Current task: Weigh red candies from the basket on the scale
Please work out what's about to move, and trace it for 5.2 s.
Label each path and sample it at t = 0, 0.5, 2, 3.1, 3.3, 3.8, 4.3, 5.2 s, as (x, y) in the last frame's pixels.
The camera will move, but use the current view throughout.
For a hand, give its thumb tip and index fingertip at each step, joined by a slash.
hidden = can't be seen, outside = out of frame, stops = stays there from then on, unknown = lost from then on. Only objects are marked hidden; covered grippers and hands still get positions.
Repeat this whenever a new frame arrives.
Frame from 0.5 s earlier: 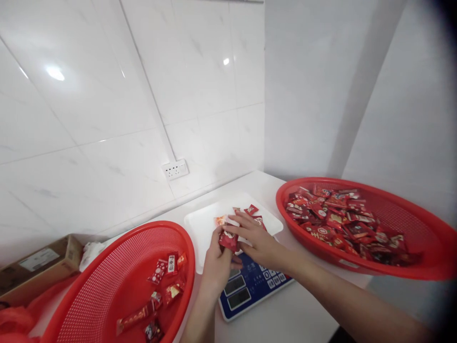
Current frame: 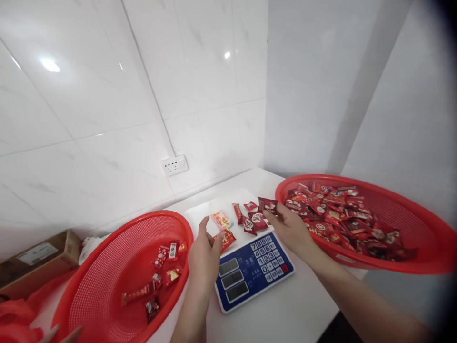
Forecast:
red candy with white label: (268, 206) (253, 222) (267, 213) stops
red and gold candy: (226, 239) (223, 242) (216, 237) (309, 319) (307, 317) hidden hidden hidden
left hand: (220, 232)/(208, 217) (210, 228)/(203, 217) (219, 239)/(215, 230) (320, 326)/(312, 325) (312, 321)/(302, 315) (261, 257)/(254, 239) (251, 224)/(241, 207) (223, 222)/(225, 219)
right hand: (265, 209)/(260, 206) (257, 225)/(248, 216) (302, 294)/(291, 291) (312, 323)/outside (311, 326)/(306, 342) (329, 263)/(295, 248) (292, 299)/(279, 296) (293, 294)/(281, 292)

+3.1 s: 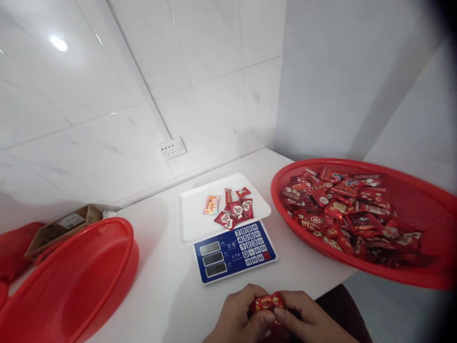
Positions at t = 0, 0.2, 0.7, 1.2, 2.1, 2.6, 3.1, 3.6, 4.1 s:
pale orange candy packet: (211, 205) (211, 205) (211, 205) (209, 206) (202, 208) (81, 298) stops
narrow red candy bar: (228, 196) (228, 196) (228, 196) (228, 196) (228, 196) (228, 196) (222, 187) (196, 203) hidden
red candy with white label: (237, 211) (237, 211) (237, 211) (237, 211) (237, 211) (237, 211) (237, 211) (190, 211) (71, 317)
left hand: (274, 313)/(272, 308) (268, 307)/(267, 297) (233, 246)/(231, 228) (237, 211)/(231, 193) (208, 208)/(211, 205) unknown
right hand: (268, 308)/(270, 324) (263, 312)/(260, 321) (296, 262)/(271, 240) (261, 283)/(254, 277) (264, 279)/(256, 274) stops

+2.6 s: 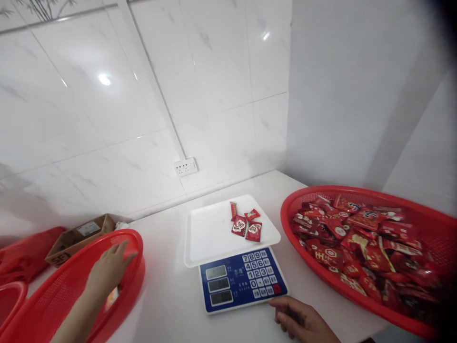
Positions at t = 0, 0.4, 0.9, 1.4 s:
narrow red candy bar: (233, 211) (229, 209) (205, 225) hidden
red candy with white label: (240, 227) (240, 227) (200, 230) (83, 324)

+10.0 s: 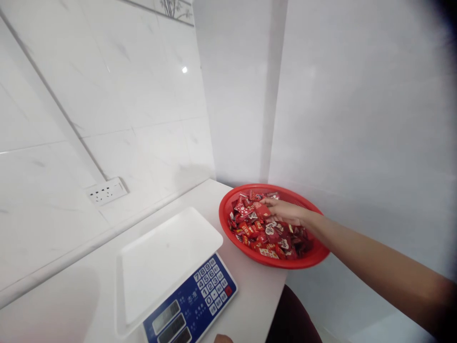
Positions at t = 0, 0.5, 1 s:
dark red candy: hidden (261, 215) outside

